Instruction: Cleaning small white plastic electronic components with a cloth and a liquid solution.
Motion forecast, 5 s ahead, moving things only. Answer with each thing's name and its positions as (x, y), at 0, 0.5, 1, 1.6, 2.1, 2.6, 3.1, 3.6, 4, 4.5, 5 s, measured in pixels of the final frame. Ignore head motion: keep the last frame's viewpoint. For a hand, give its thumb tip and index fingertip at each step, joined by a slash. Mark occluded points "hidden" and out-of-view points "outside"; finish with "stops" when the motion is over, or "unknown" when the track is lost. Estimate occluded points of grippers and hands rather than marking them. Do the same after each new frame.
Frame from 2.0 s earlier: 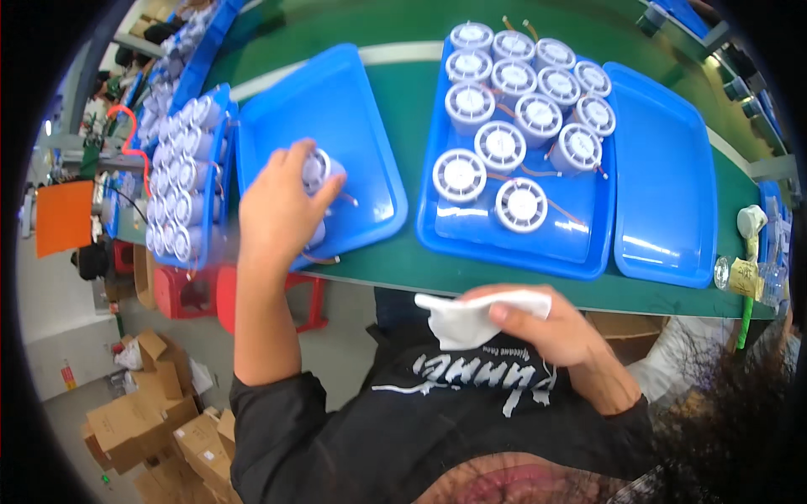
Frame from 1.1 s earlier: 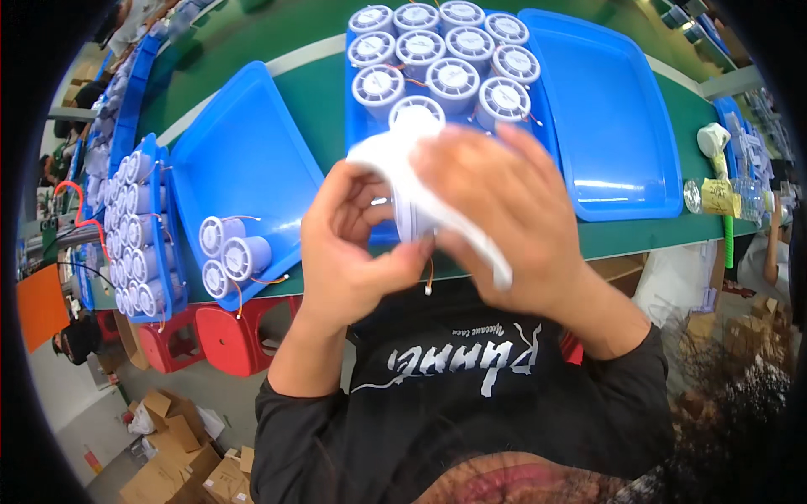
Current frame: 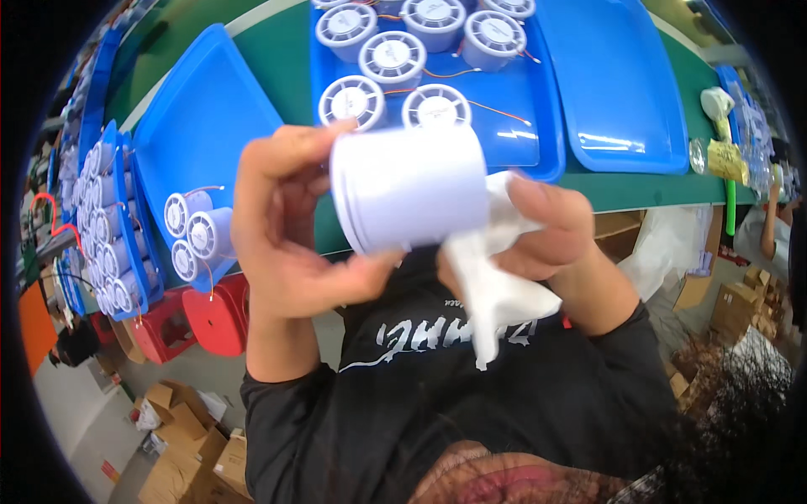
white cleaning cloth: (489, 265) (529, 152) (482, 170) (491, 176) (494, 158) (491, 161) (497, 192) (545, 146) (552, 145) (558, 173) (516, 229)
white cylindrical component with wire: (410, 186) (419, 126) (426, 157) (449, 159) (452, 160) (447, 155) (446, 174) (449, 168) (473, 162) (506, 135) (449, 133)
left hand: (394, 241)/(332, 124) (421, 174)/(357, 81) (409, 191)/(380, 111) (422, 214)/(410, 104) (427, 216)/(401, 110) (424, 197)/(397, 104) (402, 204)/(411, 141) (407, 213)/(377, 99) (432, 205)/(411, 94) (459, 169)/(474, 67) (471, 124)/(496, 79)
right hand: (526, 172)/(449, 202) (626, 129)/(457, 125) (498, 106)/(459, 131) (512, 112)/(478, 145) (517, 160)/(492, 166) (487, 177)/(493, 167) (507, 109)/(454, 121) (608, 107)/(556, 87) (602, 147)/(533, 124) (602, 155)/(560, 134) (535, 210)/(508, 214)

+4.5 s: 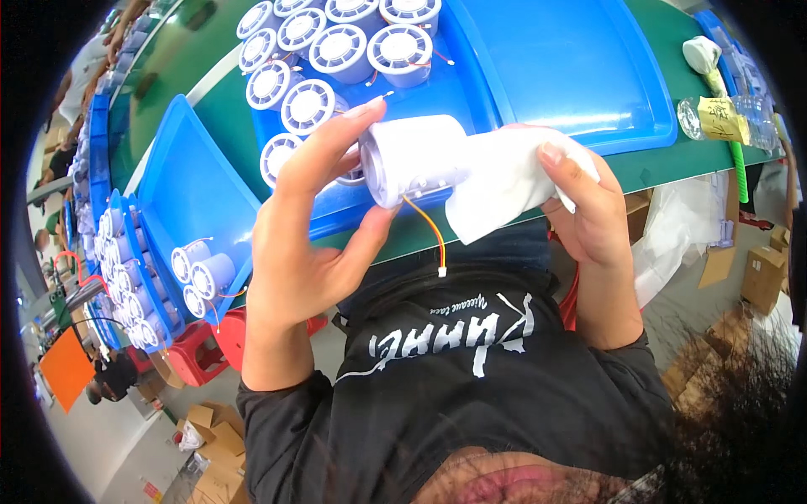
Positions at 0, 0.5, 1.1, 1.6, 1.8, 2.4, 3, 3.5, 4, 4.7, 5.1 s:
white cleaning cloth: (507, 176) (473, 242) (418, 272) (413, 276) (425, 273) (351, 164) (388, 230) (490, 275) (464, 190) (384, 268) (384, 258)
white cylindrical component with wire: (414, 160) (377, 164) (363, 144) stops
white cylindrical component with wire: (212, 276) (212, 276) (212, 279) (214, 273) (201, 254) (349, 198) (381, 271) (430, 243) (335, 226) (320, 340) (340, 332)
left hand: (385, 200)/(352, 108) (402, 146)/(411, 96) (213, 280)/(176, 271) (222, 278)/(194, 257) (216, 262)/(175, 243) (375, 232)/(329, 152) (374, 288)/(365, 244) (365, 313)/(347, 242) (350, 260)/(301, 200) (335, 371)/(271, 339) (352, 364)/(298, 321)
right hand: (551, 147)/(507, 131) (487, 220)/(466, 226) (426, 253)/(415, 262) (420, 248)/(411, 263) (436, 224)/(415, 239) (392, 230)/(359, 154) (366, 294)/(359, 228) (467, 149)/(426, 197) (471, 123)/(449, 134) (354, 269)/(360, 255) (376, 247)/(366, 230)

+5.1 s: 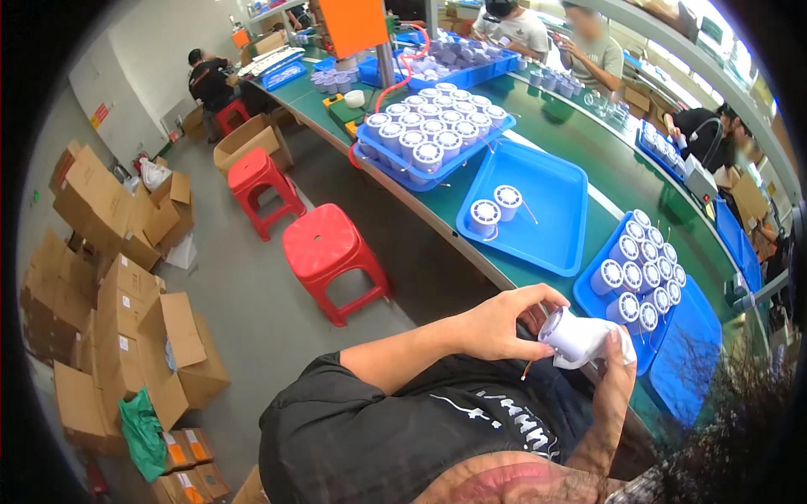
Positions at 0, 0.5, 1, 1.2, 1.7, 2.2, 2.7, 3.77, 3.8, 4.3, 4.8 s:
white cleaning cloth: (598, 340) (645, 331) (648, 317) (647, 319) (643, 325) (640, 324) (639, 319) (626, 283) (626, 284) (653, 330) (654, 334)
white cylindrical component with wire: (566, 335) (613, 300) (636, 302) (634, 303) (632, 309) (630, 306) (627, 304) (615, 311) (616, 311) (629, 313) (632, 316)
left hand: (547, 353)/(567, 306) (599, 315)/(609, 272) (621, 317)/(635, 277) (615, 311)/(638, 278) (605, 321)/(633, 280) (614, 320)/(634, 274) (615, 315)/(625, 277) (602, 318)/(628, 245) (604, 317)/(627, 243) (616, 320)/(628, 284) (616, 324)/(627, 284)
right hand: (615, 331)/(604, 325) (686, 339)/(634, 307) (650, 317)/(642, 319) (655, 312)/(640, 319) (656, 316)/(638, 326) (648, 315)/(634, 320) (632, 321)/(635, 324) (659, 315)/(661, 301) (653, 315)/(658, 299) (671, 334)/(648, 322) (674, 329)/(651, 320)

